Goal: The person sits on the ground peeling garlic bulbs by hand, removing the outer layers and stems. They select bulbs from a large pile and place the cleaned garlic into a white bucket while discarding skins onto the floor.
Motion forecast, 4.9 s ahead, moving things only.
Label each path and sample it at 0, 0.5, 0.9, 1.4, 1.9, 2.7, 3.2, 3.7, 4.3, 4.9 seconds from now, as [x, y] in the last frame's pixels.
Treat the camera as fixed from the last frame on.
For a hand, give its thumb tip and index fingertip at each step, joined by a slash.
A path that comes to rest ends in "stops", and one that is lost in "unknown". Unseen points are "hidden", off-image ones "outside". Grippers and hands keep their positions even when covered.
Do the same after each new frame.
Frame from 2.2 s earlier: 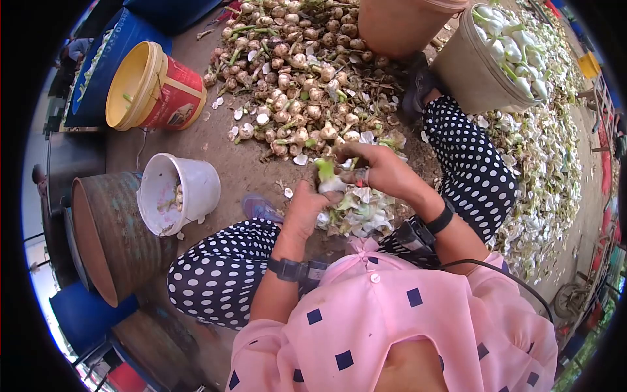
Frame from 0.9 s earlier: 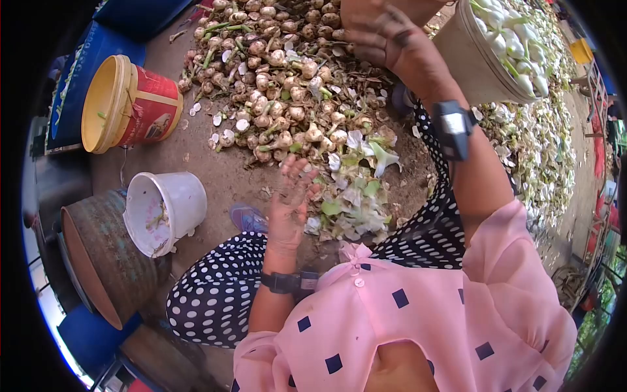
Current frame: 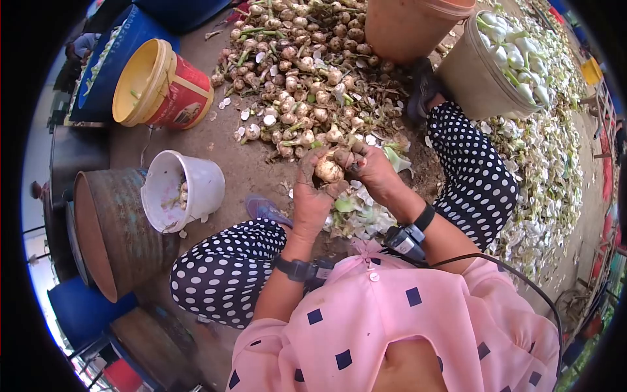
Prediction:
garlic bulb with green stem: [329, 171] [319, 178] [335, 187] [327, 170] [341, 179] [341, 174] [320, 163] [321, 167] [171, 87] hidden
small red-handled knife: [353, 166] [355, 178] [367, 181] hidden hidden [362, 176] [348, 183] [339, 190] hidden hidden
left hand: [347, 182]/[327, 152] [305, 172]/[319, 156] [337, 195]/[331, 166] [313, 175]/[311, 164] [317, 176]/[318, 176] [325, 186]/[321, 181] [298, 175]/[294, 169] [301, 185]/[307, 176] [155, 117]/[162, 114] [285, 132]/[283, 128]
right hand: [337, 153]/[334, 151] [343, 172]/[338, 158] [358, 183]/[349, 179] [374, 184]/[363, 176] [404, 185]/[391, 161] [373, 173]/[373, 164] [357, 180]/[351, 170] [348, 183]/[350, 177] [369, 201]/[368, 192] [361, 154]/[357, 149]

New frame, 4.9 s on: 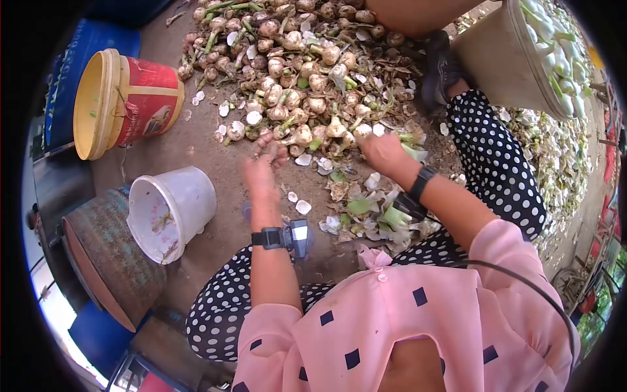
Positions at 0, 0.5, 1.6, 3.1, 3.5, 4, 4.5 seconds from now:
garlic bulb with green stem: [336, 127] [327, 143] [345, 216] [347, 212] [348, 208] [339, 196] hidden
small red-handled knife: hidden hidden [404, 236] [384, 254] [406, 244] hidden hidden
left hand: [275, 144]/[272, 136] [331, 156]/[329, 139] [339, 238]/[355, 219] [382, 245]/[370, 207] [350, 232]/[345, 208] [337, 214]/[328, 201] [357, 212]/[350, 198]
right hand: [372, 158]/[366, 150] [347, 162]/[344, 137] [386, 242]/[375, 234] [391, 250]/[394, 240] [405, 242]/[397, 230] [416, 216]/[412, 174] [380, 86]/[368, 77]

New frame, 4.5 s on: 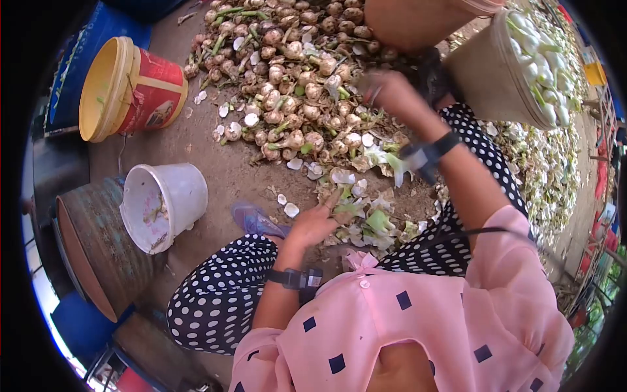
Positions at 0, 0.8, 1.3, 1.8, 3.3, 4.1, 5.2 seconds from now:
garlic bulb with green stem: hidden [328, 194] [315, 224] [323, 223] [324, 232] [319, 224] [382, 100]
small red-handled knife: hidden [354, 187] [360, 224] [366, 214] hidden hidden hidden
left hand: [342, 211]/[336, 199] [344, 206]/[322, 174] [291, 215]/[319, 207] [324, 231]/[320, 207] [312, 241]/[307, 219] [301, 226]/[299, 210] [323, 189]/[300, 156]
right hand: [368, 94]/[358, 85] [337, 182]/[331, 172] [340, 220]/[331, 213] [349, 214]/[340, 209] [422, 232]/[393, 201] [395, 226]/[383, 203] [379, 117]/[371, 99]

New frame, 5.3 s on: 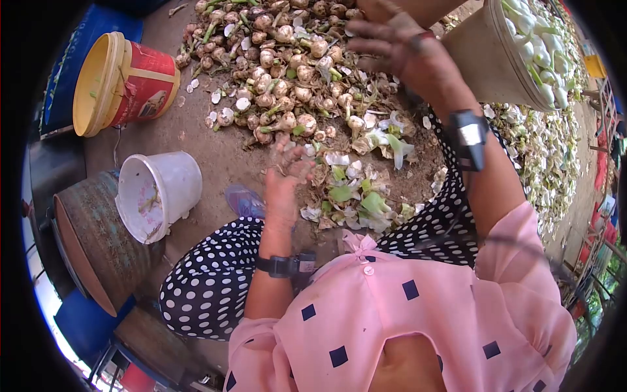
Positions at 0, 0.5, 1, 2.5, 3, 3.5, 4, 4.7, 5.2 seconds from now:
garlic bulb with green stem: hidden [340, 134] [316, 185] [300, 205] [320, 188] [311, 214] [357, 124] hidden hidden
garlic bulb with green stem: hidden hidden hidden hidden hidden hidden hidden [340, 129] [315, 182]
small red-handled knife: hidden hidden [352, 190] [350, 203] [345, 212] hidden hidden hidden [341, 188]
left hand: [305, 162]/[286, 137] [302, 161]/[293, 145] [328, 200]/[310, 165] [278, 198]/[297, 168] [300, 185]/[304, 191] [297, 231]/[288, 213] [314, 190]/[304, 159] [306, 167]/[300, 148] [324, 194]/[308, 163]
right hand: [406, 21]/[374, 13] [338, 132]/[332, 125] [338, 181]/[323, 171] [329, 203]/[319, 186] [343, 212]/[329, 214] [487, 189]/[440, 169] [352, 145]/[347, 116] [336, 126]/[330, 121] [324, 178]/[315, 159]

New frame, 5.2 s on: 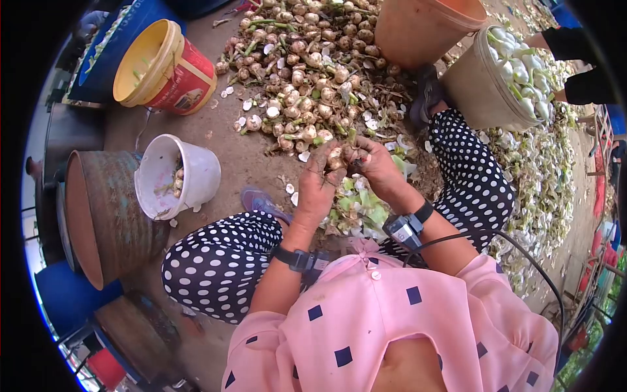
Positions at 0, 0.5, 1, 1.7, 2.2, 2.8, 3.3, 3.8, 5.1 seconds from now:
garlic bulb with green stem: [337, 158] [329, 175] [339, 180] [334, 181] [313, 156] hidden hidden hidden hidden
garlic bulb with green stem: hidden hidden hidden hidden hidden hidden [339, 99] [327, 158] [329, 191]
small red-handled knife: [357, 165] [360, 178] hidden hidden hidden hidden hidden [358, 161] [370, 178]
left hand: [343, 168]/[333, 142] [315, 162]/[330, 158] [336, 167]/[338, 158] [319, 181]/[319, 164] [299, 161]/[301, 155] [321, 153]/[320, 145] [312, 146]/[311, 139] [342, 173]/[325, 145] [329, 189]/[328, 169]
right hand: [345, 151]/[338, 143] [348, 173]/[343, 162] [358, 175]/[355, 174] [367, 160]/[363, 156] [388, 207]/[378, 188] [380, 48]/[372, 48] [355, 106]/[353, 102] [341, 145]/[339, 144] [358, 180]/[349, 172]

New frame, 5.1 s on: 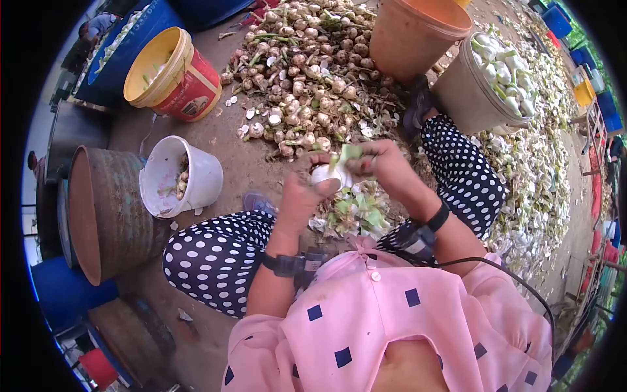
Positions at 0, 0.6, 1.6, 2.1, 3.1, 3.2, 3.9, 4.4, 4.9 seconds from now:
garlic bulb with green stem: [326, 177] [328, 168] [303, 148] [396, 45] hidden hidden hidden hidden hidden
garlic bulb with green stem: hidden hidden hidden hidden [326, 141] [325, 145] [328, 162] [333, 166] [336, 168]
small red-handled knife: [362, 167] hidden hidden hidden [354, 146] [368, 140] hidden hidden hidden
left hand: [326, 172]/[325, 156] [314, 160]/[315, 159] [291, 160]/[292, 158] [321, 170]/[322, 164] [318, 139]/[329, 135] [328, 148]/[327, 134] [328, 169]/[319, 145] [330, 169]/[324, 148] [326, 168]/[326, 160]
right hand: [352, 169]/[344, 161] [382, 179]/[372, 167] [385, 205]/[386, 197] [399, 57]/[387, 52] [343, 146]/[335, 124] [349, 138]/[348, 125] [350, 167]/[343, 153] [357, 149]/[348, 146] [379, 174]/[379, 161]

